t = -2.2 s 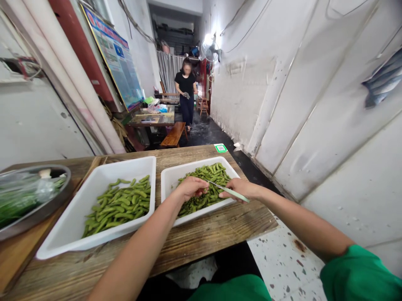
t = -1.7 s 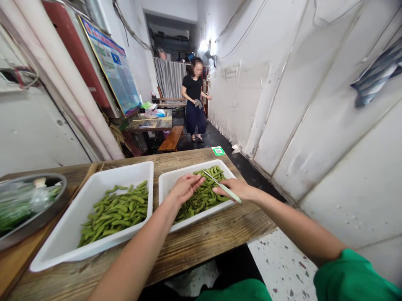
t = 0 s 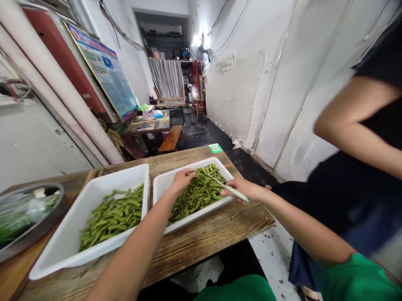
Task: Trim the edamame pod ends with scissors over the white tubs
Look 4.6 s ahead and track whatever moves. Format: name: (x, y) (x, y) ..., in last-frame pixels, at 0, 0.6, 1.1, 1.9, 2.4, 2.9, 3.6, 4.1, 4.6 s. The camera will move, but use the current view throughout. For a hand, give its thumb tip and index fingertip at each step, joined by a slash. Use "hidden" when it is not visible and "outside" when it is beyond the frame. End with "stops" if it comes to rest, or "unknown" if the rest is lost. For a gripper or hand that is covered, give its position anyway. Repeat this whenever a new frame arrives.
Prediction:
scissors with pale green handles: (227, 187) (222, 186) (223, 188) (221, 191) (231, 192) (230, 186) (222, 187) (218, 190) (221, 195)
handful of green edamame pods: (190, 174) (196, 182) (197, 182) (195, 187) hidden hidden hidden hidden hidden
handful of green edamame pods: hidden hidden hidden hidden hidden hidden (193, 180) (193, 186) (198, 193)
left hand: (198, 176)/(198, 175) (204, 178)/(204, 185) (204, 180)/(204, 185) (201, 183)/(198, 184) (139, 188)/(136, 189) (190, 183)/(193, 184) (199, 178)/(200, 178) (201, 183)/(202, 186) (202, 188)/(200, 189)
right hand: (218, 195)/(228, 195) (215, 195)/(222, 196) (216, 195)/(227, 195) (210, 198)/(224, 200) (224, 202)/(232, 201) (220, 194)/(231, 195) (217, 196)/(220, 187) (212, 199)/(218, 195) (213, 204)/(226, 203)

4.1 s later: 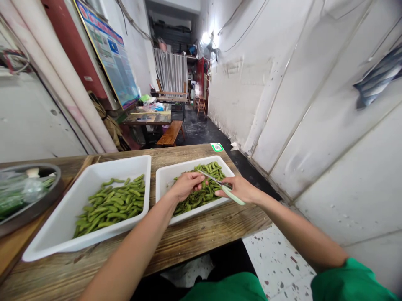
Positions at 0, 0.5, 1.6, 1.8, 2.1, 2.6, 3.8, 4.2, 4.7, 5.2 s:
scissors with pale green handles: (223, 186) (226, 192) (229, 192) (237, 186) (240, 185) (236, 184) (227, 192) (233, 190) (229, 190) (241, 179)
handful of green edamame pods: (199, 181) (202, 188) (198, 181) (191, 177) (195, 174) (200, 170) (204, 184) (199, 179) (202, 180) (203, 171)
left hand: (207, 178)/(207, 182) (207, 183)/(205, 184) (201, 181)/(197, 180) (195, 174)/(195, 174) (202, 169)/(201, 170) (205, 174)/(204, 175) (212, 180)/(209, 186) (208, 178)/(204, 178) (208, 178)/(204, 178) unknown
right hand: (218, 195)/(222, 191) (219, 200)/(230, 200) (223, 199)/(235, 203) (233, 187)/(234, 196) (236, 187)/(239, 194) (231, 192)/(236, 192) (221, 198)/(228, 200) (226, 198)/(233, 201) (219, 197)/(231, 201) (235, 183)/(235, 186)

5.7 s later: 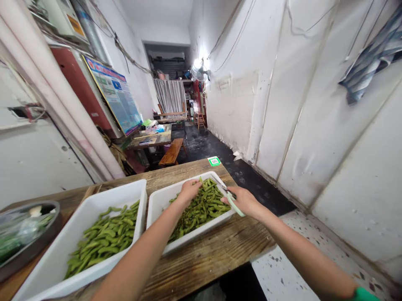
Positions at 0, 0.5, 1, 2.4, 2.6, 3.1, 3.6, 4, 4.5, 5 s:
scissors with pale green handles: (229, 197) (216, 199) (220, 207) (220, 210) (225, 206) (225, 197) (219, 192) (200, 198) stops
handful of green edamame pods: (197, 182) (193, 195) (197, 203) (196, 205) (164, 196) hidden hidden hidden hidden hidden
handful of green edamame pods: hidden hidden hidden hidden hidden hidden hidden (181, 187) (183, 192) (184, 197)
left hand: (203, 184)/(204, 187) (198, 193)/(200, 197) (202, 201)/(203, 203) (197, 200)/(197, 200) (166, 192)/(168, 190) (188, 198)/(190, 199) (197, 189)/(199, 188) (183, 189)/(182, 188) (187, 191)/(184, 192) (189, 193)/(186, 195)
right hand: (223, 200)/(225, 194) (207, 208)/(216, 207) (213, 217)/(223, 216) (211, 218)/(224, 220) (218, 215)/(226, 213) (219, 205)/(224, 196) (215, 197)/(219, 190) (194, 203)/(197, 198) (187, 204)/(199, 209) (191, 208)/(204, 210)

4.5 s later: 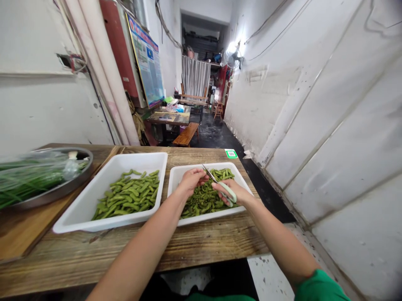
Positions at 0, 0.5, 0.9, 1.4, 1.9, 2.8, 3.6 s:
scissors with pale green handles: (220, 184) (222, 184) (226, 186) (228, 185) (233, 188) (242, 186) (234, 189)
handful of green edamame pods: (204, 173) (205, 178) (206, 179) (206, 175) (202, 180) (212, 172) (213, 181)
left hand: (209, 173)/(205, 173) (211, 176)/(207, 176) (211, 174)/(207, 176) (210, 171)/(207, 171) (206, 175)/(204, 175) (217, 174)/(215, 174) (220, 180)/(217, 183)
right hand: (211, 185)/(220, 193) (214, 190)/(224, 195) (218, 190)/(228, 196) (219, 187)/(228, 195) (225, 192)/(234, 199) (232, 189)/(241, 195) (225, 195)/(238, 200)

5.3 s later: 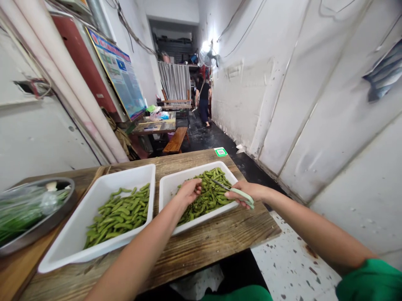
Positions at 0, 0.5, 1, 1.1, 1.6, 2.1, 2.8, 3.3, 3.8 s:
scissors with pale green handles: (231, 190) (240, 184) (242, 185) (243, 185) (229, 188) (229, 190) (233, 190) (231, 190) (228, 191)
handful of green edamame pods: (198, 186) (199, 179) (201, 172) (201, 171) (200, 180) (199, 181) (200, 183) (203, 183) (199, 180)
left hand: (203, 181)/(201, 181) (209, 175)/(205, 173) unknown
right hand: (223, 195)/(236, 200) (234, 187)/(242, 193) (234, 190)/(244, 195) (233, 189)/(244, 195) (223, 196)/(230, 197) (224, 199)/(234, 200) (227, 196)/(238, 201) (223, 196)/(233, 199) (221, 197)/(231, 200)

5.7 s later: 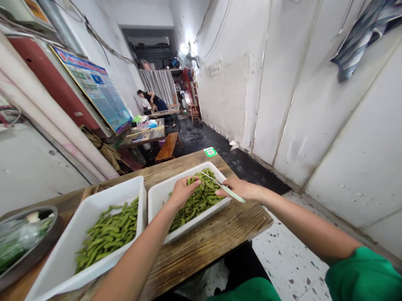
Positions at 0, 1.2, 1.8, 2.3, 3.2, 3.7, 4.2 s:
scissors with pale green handles: (222, 186) (213, 192) (207, 194) (216, 201) (224, 193) (212, 196) (213, 199)
handful of green edamame pods: (193, 180) (184, 191) (186, 196) (151, 197) hidden hidden hidden
left hand: (201, 181)/(200, 181) (189, 185)/(188, 187) (189, 188)/(189, 189) (159, 197)/(159, 194) (190, 183)/(191, 184) (193, 190)/(195, 191) (194, 193)/(195, 194)
right hand: (216, 195)/(222, 196) (203, 198)/(217, 203) (197, 198)/(206, 205) (210, 210)/(223, 210) (218, 197)/(227, 201) (202, 207)/(215, 207) (203, 209)/(217, 209)

